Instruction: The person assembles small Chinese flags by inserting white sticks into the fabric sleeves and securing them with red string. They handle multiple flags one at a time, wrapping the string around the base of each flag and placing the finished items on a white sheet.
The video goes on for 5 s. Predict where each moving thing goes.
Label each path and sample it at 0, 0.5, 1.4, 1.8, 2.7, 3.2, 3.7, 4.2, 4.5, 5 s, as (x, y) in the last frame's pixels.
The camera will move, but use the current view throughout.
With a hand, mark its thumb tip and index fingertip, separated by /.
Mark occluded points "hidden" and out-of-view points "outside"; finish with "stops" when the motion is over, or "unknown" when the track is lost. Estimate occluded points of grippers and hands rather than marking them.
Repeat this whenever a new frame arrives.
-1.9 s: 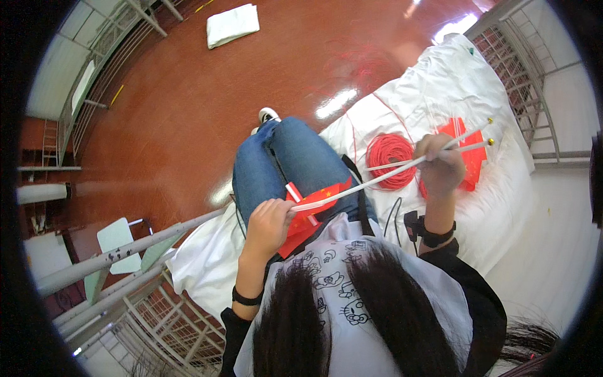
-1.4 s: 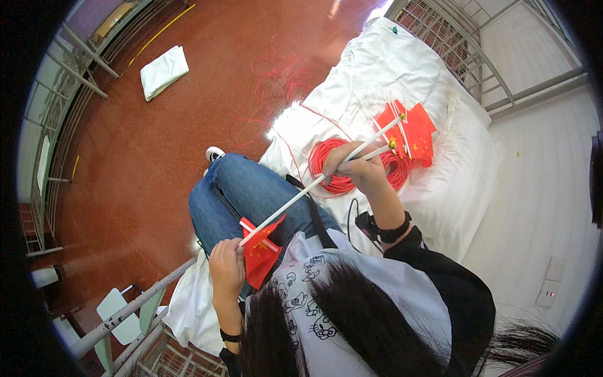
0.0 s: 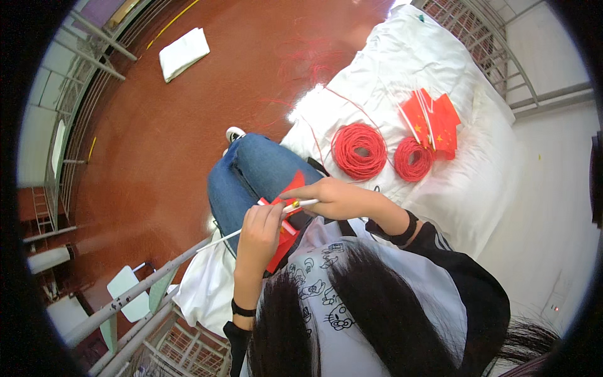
small red Chinese flag: (290, 190) (371, 125) (432, 111) hidden hidden hidden hidden hidden hidden hidden
white stick with gold tip: (247, 227) (381, 92) hidden hidden hidden hidden hidden hidden hidden hidden
small red Chinese flag: (284, 242) (284, 242) (272, 214) (273, 212) (255, 203) (260, 210) (274, 215) (286, 216) (288, 220) (300, 213)
white stick with gold tip: (303, 204) (425, 158) (422, 119) (342, 125) (339, 142) (346, 152) (349, 160) (339, 170) (321, 180) (263, 216)
left hand: (283, 217)/(281, 205) (263, 210)/(264, 194) (264, 212)/(260, 206) (243, 208)/(238, 204) (247, 212)/(244, 214) (253, 216)/(253, 218) (269, 226)/(264, 225) (280, 227)/(269, 230) (277, 224)/(267, 230) (290, 208)/(284, 209)
right hand: (307, 207)/(284, 197) (421, 120)/(413, 112) (418, 128)/(421, 127) (379, 109)/(365, 112) (400, 115)/(383, 119) (407, 116)/(391, 127) (413, 112)/(398, 124) (382, 135)/(364, 147) (339, 161)/(322, 161) (299, 195)/(292, 183)

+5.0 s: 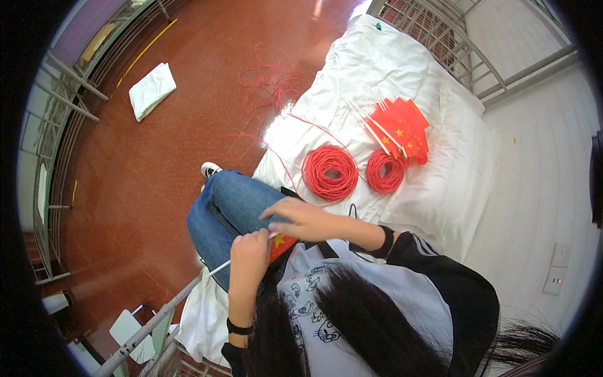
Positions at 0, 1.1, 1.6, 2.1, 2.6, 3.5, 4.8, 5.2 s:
small red Chinese flag: (280, 244) (405, 129) (434, 134) (409, 125) hidden hidden hidden hidden
bunch of red flags on white sticks: (396, 128) (396, 128) (396, 128) (396, 128) (396, 128) (398, 124) (396, 120) (375, 54)
left hand: (269, 241)/(264, 242) (266, 233)/(255, 208) unknown
right hand: (274, 230)/(266, 218) (426, 132)/(428, 120) (450, 137)/(454, 130) (393, 152)/(403, 136) (354, 119)/(376, 94) (378, 113)/(400, 97) (384, 92)/(386, 93) (341, 88)/(330, 83)

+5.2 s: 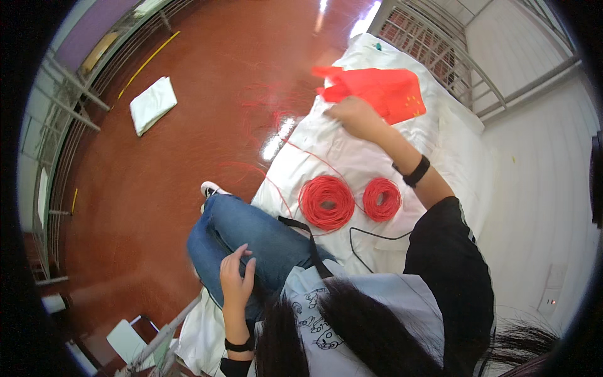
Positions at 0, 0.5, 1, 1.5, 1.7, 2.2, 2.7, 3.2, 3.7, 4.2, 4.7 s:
bunch of red flags on white sticks: (372, 94) (253, 195) (261, 211) (264, 211) (256, 211) (261, 213) (265, 217) (255, 214) (244, 239) (240, 249) (243, 255)
left hand: (253, 261)/(245, 247) (237, 256)/(251, 251) (199, 268)/(214, 257) (222, 263)/(235, 261) (247, 283)/(256, 275) (267, 288)/(258, 273) (259, 277)/(250, 266) (252, 276)/(247, 271) (253, 279)/(248, 272) (258, 282)/(251, 278) (257, 284)/(251, 277)
right hand: (338, 120)/(327, 114) (262, 244)/(253, 246) (246, 259)/(239, 257) (252, 264)/(249, 260) (250, 270)/(245, 264) (250, 279)/(221, 273) (254, 278)/(213, 278) (239, 264)/(215, 254) (249, 184)/(231, 177) (236, 223)/(217, 218) (243, 233)/(219, 218)

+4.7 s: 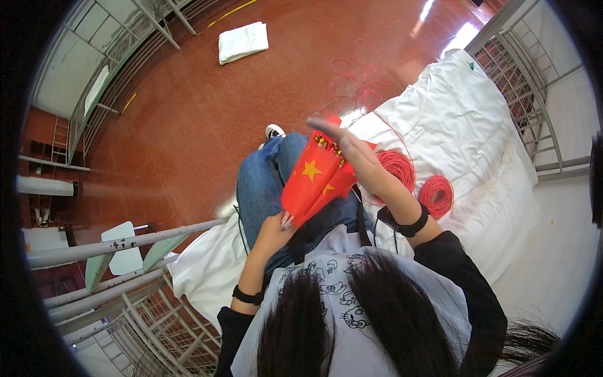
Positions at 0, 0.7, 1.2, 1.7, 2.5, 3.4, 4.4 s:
bunch of red flags on white sticks: (316, 174) (282, 152) (231, 108) (206, 71) (117, 34) (72, 93) (43, 146)
single red flag on white stick: hidden (322, 158) (342, 159) (347, 156) outside (83, 65) hidden
left hand: (298, 223)/(294, 214) (280, 196)/(275, 197) (250, 132)/(250, 140) (215, 89)/(215, 99) (121, 44)/(126, 50) (76, 90)/(81, 92) (45, 145)/(47, 146)
right hand: (340, 141)/(313, 126) (367, 106)/(349, 101) (303, 156)/(310, 151) (327, 145)/(326, 144) (142, 19)/(132, 27) (92, 53)/(89, 54) (59, 108)/(61, 109)

